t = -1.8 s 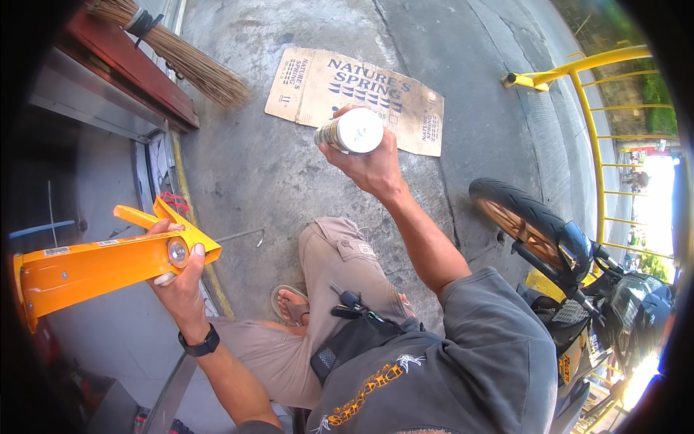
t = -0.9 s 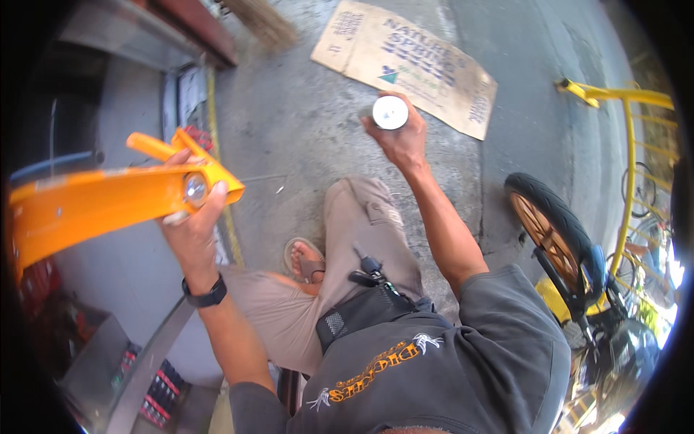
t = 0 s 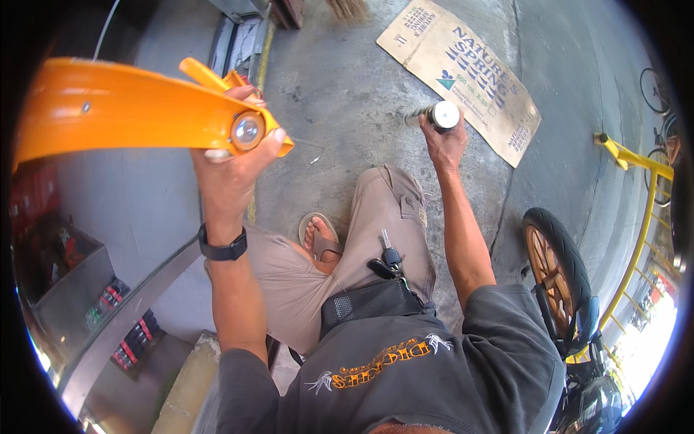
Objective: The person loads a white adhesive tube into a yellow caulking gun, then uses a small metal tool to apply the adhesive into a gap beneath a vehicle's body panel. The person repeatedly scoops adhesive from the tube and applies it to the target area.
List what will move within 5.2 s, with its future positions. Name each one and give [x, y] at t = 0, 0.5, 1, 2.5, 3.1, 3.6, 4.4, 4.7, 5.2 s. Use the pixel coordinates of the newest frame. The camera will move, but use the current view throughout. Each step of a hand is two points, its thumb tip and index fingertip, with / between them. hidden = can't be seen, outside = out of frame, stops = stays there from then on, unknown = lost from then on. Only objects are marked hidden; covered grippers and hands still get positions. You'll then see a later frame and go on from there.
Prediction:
yellow caulking gun: [179, 114] [180, 104] [289, 56] [333, 107] [333, 107] [333, 107] [73, 100] hidden hidden
white adhesive tube: [434, 116] [394, 122] [395, 123] [384, 142] [423, 119] [389, 163] stops
white plastic nozzle: [217, 154] [214, 143] [293, 92] [304, 82] [226, 97] [176, 113] [144, 113] [151, 97] [181, 106]
left hand: [278, 134]/[251, 92] [276, 129]/[254, 89] [316, 105]/[299, 100] [306, 53]/[331, 47] [211, 36]/[226, 21] [166, 94]/[178, 74] [119, 113]/[134, 78] [152, 103]/[172, 72] [184, 117]/[197, 82]
right hand: [421, 116]/[440, 108] [384, 125]/[395, 103] [391, 138]/[399, 118] [405, 100]/[361, 80] [402, 81]/[404, 68] [349, 80]/[376, 76] outside [98, 42]/[182, 7] [100, 75]/[260, 21]

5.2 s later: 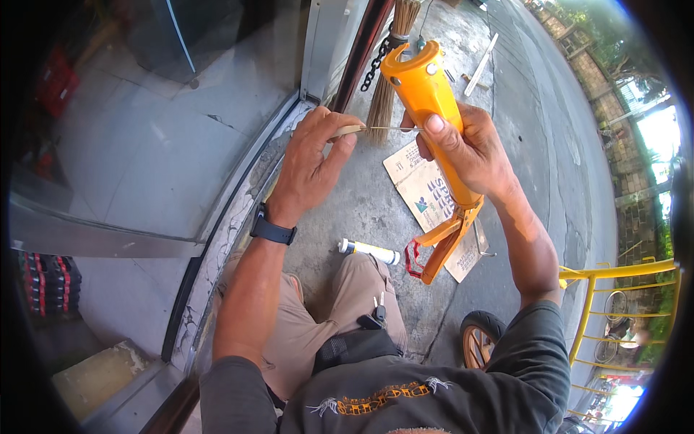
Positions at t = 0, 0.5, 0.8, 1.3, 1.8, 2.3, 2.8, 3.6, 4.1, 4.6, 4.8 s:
yellow caulking gun: [453, 168] [463, 176] [462, 183] [431, 192] [470, 200] [467, 198] [461, 194] [462, 187] [451, 188] [405, 188] [397, 174]
white plastic nozzle: [346, 131] [360, 139] [372, 149] [382, 155] [357, 152] [376, 153] [378, 154] [378, 147] [367, 149] [338, 139] [349, 129]
left hand: [353, 138]/[356, 128] [366, 144]/[364, 135] [375, 154]/[374, 146] [387, 161]/[386, 147] [359, 159]/[358, 153] [373, 161]/[376, 152] [376, 160]/[376, 159] [375, 158]/[380, 160] [367, 142]/[379, 144] [318, 116]/[329, 116] [322, 118]/[333, 117]
right hand: [428, 121]/[413, 129] [434, 125]/[423, 137] [433, 139]/[426, 149] [405, 147]/[404, 150] [459, 151]/[448, 159] [440, 155]/[433, 163] [437, 149]/[427, 158] [438, 140]/[427, 148] [431, 138]/[425, 148] [374, 155]/[376, 130] [361, 146]/[369, 128]

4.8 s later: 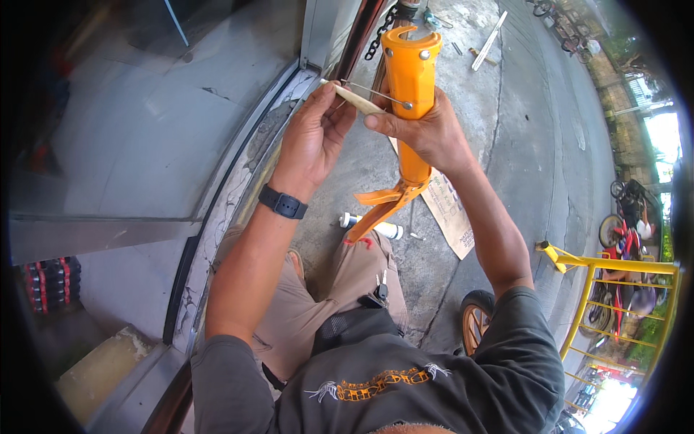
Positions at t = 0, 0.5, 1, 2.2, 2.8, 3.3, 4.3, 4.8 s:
yellow caulking gun: [413, 154] [419, 154] [416, 158] [422, 162] [454, 149] [458, 150] [451, 159] [445, 167]
white plastic nozzle: [355, 99] [359, 97] [358, 101] [364, 100] [356, 93] [373, 97] [379, 118] [376, 125]
left hand: [324, 87]/[336, 86] [325, 86]/[334, 80] [320, 86]/[329, 82] [333, 91]/[337, 78] [352, 99]/[368, 92] [364, 108]/[380, 104] [377, 126]/[378, 109] [376, 131]/[369, 122]
right hand: [368, 118]/[377, 98] [380, 119]/[393, 93] [381, 125]/[392, 97] [391, 123]/[394, 97] [405, 96]/[412, 81] [415, 96]/[419, 92] [419, 94]/[415, 112] [424, 87]/[408, 115]

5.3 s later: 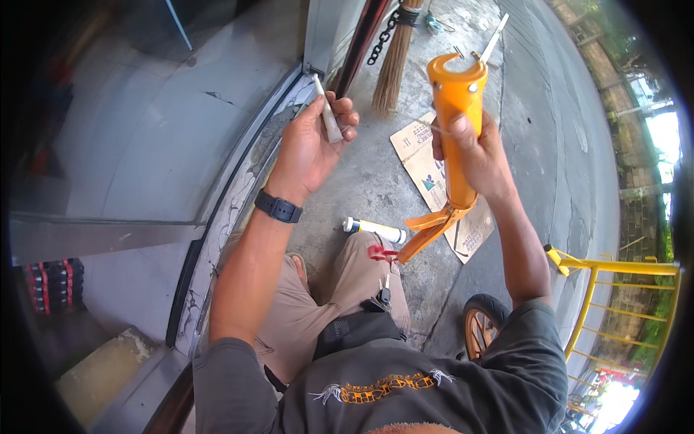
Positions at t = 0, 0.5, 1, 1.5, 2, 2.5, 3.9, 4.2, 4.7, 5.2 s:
yellow caulking gun: [455, 174] [413, 166] [392, 155] [391, 156] [395, 155] [415, 170] [467, 157] [467, 159] [466, 163] [474, 166]
white plastic nozzle: [327, 111] [315, 115] [322, 122] [325, 122] [322, 117] [326, 114] [368, 108] [370, 107] [372, 109] [375, 118]
left hand: [319, 94]/[338, 96] [305, 98]/[318, 101] [304, 102]/[320, 106] [309, 102]/[322, 107] [304, 97]/[322, 101] [313, 94]/[332, 98] [372, 120]/[376, 106] [371, 121]/[376, 107] [372, 121]/[377, 105] [370, 130]/[381, 112]
right hand: [449, 109]/[432, 106] [367, 122]/[376, 104] [345, 130]/[362, 105] [343, 136]/[365, 111] [341, 133]/[365, 107] [355, 121]/[368, 114] [417, 91]/[422, 93] [418, 93]/[423, 94] [418, 94]/[421, 94] [418, 99]/[426, 110]

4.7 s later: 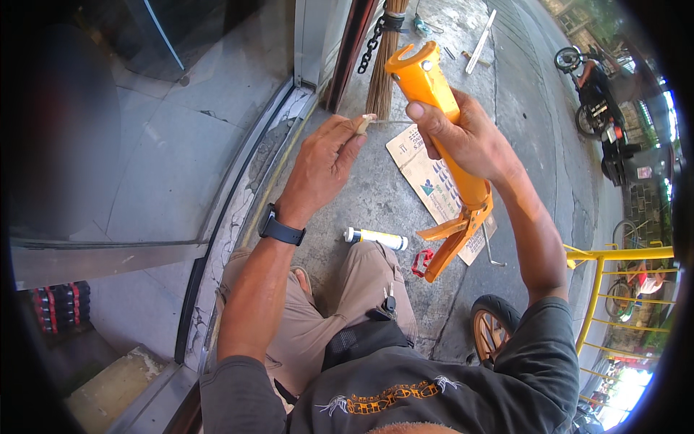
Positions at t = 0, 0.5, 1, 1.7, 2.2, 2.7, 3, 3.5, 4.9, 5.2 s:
yellow caulking gun: [460, 174] [468, 175] [453, 187] [459, 204] [446, 215] [459, 209] [494, 195] [452, 181] [429, 172] [425, 169]
white plastic nozzle: [363, 125] [367, 134] [383, 143] [387, 158] [391, 163] [374, 159] [359, 142] [355, 152] [335, 132] [348, 136]
left hand: [363, 137]/[369, 121] [362, 147]/[372, 127] [374, 156]/[383, 140] [375, 169]/[382, 155] [381, 170]/[387, 157] [371, 167]/[375, 153] [360, 156]/[361, 144] [356, 147]/[358, 137] [323, 116]/[336, 116] [335, 123]/[355, 111]
right hand: [406, 108]/[411, 106] [407, 113]/[417, 122] [384, 120]/[396, 127] [396, 135]/[409, 145] [404, 132]/[411, 168] [419, 129]/[422, 164] [494, 92]/[468, 113] [410, 135]/[416, 120] [386, 124]/[388, 102] [401, 118]/[392, 109]

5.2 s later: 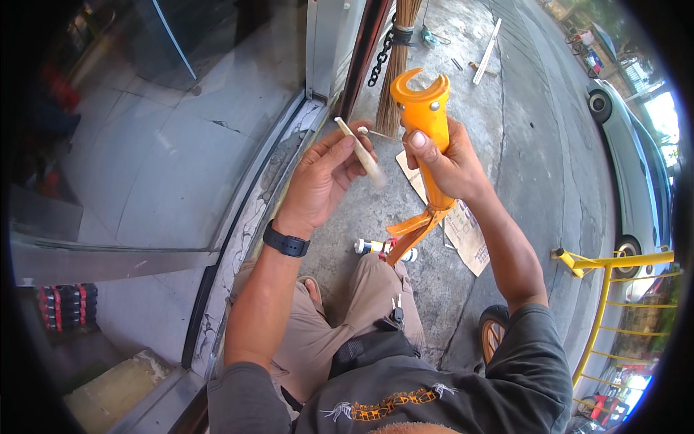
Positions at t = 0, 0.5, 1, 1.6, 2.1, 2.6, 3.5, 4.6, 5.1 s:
yellow caulking gun: [434, 182] [437, 192] [447, 191] [464, 184] [435, 199] [398, 194] [391, 188] stops
white plastic nozzle: [360, 151] [372, 166] [375, 171] [373, 171] [363, 177] [355, 183] [402, 151] [454, 197] [433, 211]
left hand: [347, 138]/[366, 126] [356, 151]/[376, 130] [367, 162]/[377, 131] [372, 164]/[380, 138] [344, 133]/[353, 126] [352, 148]/[355, 145] [383, 148]/[370, 124] [424, 208]/[424, 186] [430, 218]/[437, 201]
right hand: [411, 135]/[402, 124] [428, 100]/[400, 125] [434, 94]/[401, 127] [434, 112]/[419, 126] [386, 163]/[403, 172] [356, 183]/[360, 176] [395, 167]/[392, 159] [455, 206]/[444, 194] [444, 198]/[423, 195]

